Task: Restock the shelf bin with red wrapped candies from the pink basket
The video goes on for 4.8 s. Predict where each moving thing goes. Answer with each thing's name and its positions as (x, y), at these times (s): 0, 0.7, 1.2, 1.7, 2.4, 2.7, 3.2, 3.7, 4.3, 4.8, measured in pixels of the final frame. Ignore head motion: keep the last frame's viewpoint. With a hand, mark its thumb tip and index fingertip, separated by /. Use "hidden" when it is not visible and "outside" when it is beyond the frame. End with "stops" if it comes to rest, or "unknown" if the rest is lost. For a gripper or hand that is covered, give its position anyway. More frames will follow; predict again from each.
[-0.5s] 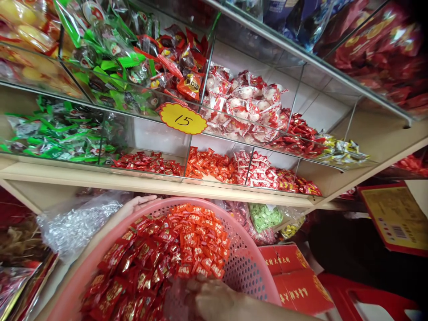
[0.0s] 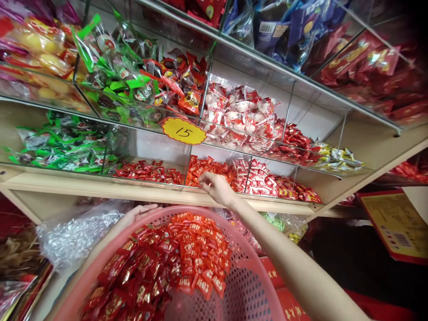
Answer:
pink plastic basket of candies: (171, 275) (167, 276) (167, 287) (164, 291) (164, 290) (164, 285) (172, 278) (170, 261) (178, 258) (175, 263)
handful of red wrapped candies: hidden hidden hidden (193, 278) (188, 279) (186, 277) (202, 179) hidden hidden hidden
right hand: (199, 187)/(195, 187) (201, 186)/(201, 180) (220, 190)/(222, 184) (196, 287)/(189, 288) (197, 285)/(187, 285) (193, 289)/(186, 287) (199, 180)/(198, 179) (188, 156)/(193, 158) (199, 158)/(198, 164) (213, 169)/(213, 169)

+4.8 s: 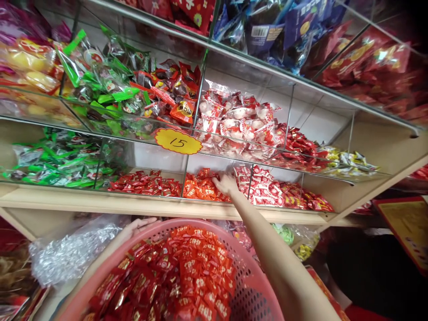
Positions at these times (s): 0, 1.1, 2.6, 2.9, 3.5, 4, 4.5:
pink plastic basket of candies: (174, 282) (164, 307) hidden hidden (158, 310) (159, 308) outside
right hand: (213, 177)/(214, 176) (204, 195)/(209, 192) unknown

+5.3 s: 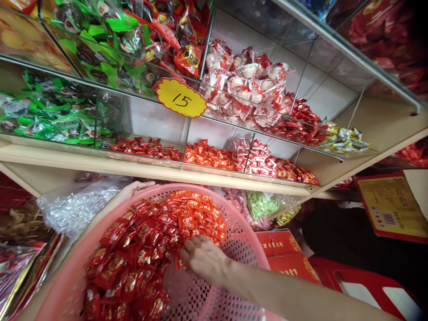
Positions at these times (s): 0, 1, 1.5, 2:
handful of red wrapped candies: (184, 254) (188, 247) (182, 246) (186, 244)
right hand: (186, 260)/(185, 256) (188, 255)/(189, 251) (183, 251)/(181, 249) (186, 250)/(190, 248)

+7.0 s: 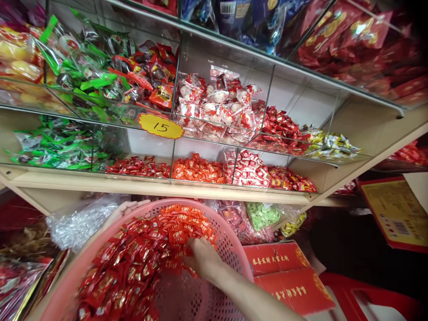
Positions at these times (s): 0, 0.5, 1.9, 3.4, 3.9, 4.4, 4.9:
pink plastic basket of candies: (150, 270) (155, 263) (154, 281) (155, 281) (154, 280) (158, 277) (161, 274)
handful of red wrapped candies: (188, 252) (200, 182) hidden hidden hidden hidden hidden
handful of red wrapped candies: hidden hidden hidden (183, 253) (180, 248) (183, 201) (193, 168)
right hand: (186, 261)/(185, 254) (195, 184)/(193, 184) (200, 266)/(194, 257) (185, 259)/(181, 261) (178, 261)/(179, 256) (178, 201)/(180, 202) (191, 175)/(190, 174)

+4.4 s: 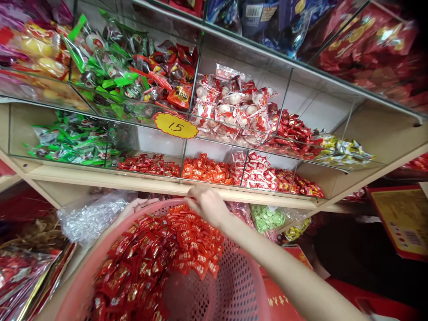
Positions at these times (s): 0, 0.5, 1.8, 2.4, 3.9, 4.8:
pink plastic basket of candies: (163, 274) (167, 272) hidden (168, 266) (166, 271) (168, 266)
handful of red wrapped candies: (192, 200) (201, 167) hidden hidden hidden hidden
handful of red wrapped candies: hidden hidden (189, 245) (192, 170) hidden hidden
handful of red wrapped candies: hidden hidden hidden hidden (199, 242) (194, 168)
right hand: (187, 200)/(188, 201) (199, 175)/(197, 173) (190, 249)/(186, 253) (189, 176)/(187, 174) (202, 248)/(194, 251) (190, 171)/(192, 172)

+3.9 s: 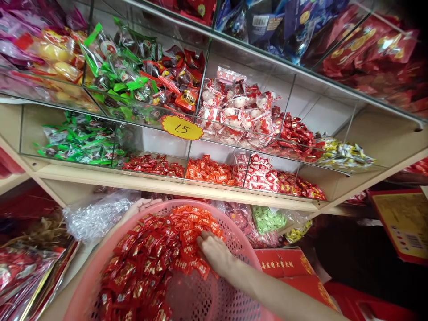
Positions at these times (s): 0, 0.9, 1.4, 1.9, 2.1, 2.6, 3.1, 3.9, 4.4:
handful of red wrapped candies: (201, 242) (197, 168) hidden hidden hidden hidden hidden hidden hidden
single orange-red wrapped candy: hidden hidden (207, 158) (206, 196) (196, 214) (195, 213) hidden hidden hidden
right hand: (205, 248)/(196, 251) (193, 171)/(195, 172) (202, 155)/(208, 160) (196, 201)/(205, 200) (193, 221)/(198, 211) (188, 222)/(192, 210) (200, 237)/(199, 232) (200, 252)/(201, 255) (202, 248)/(201, 250)

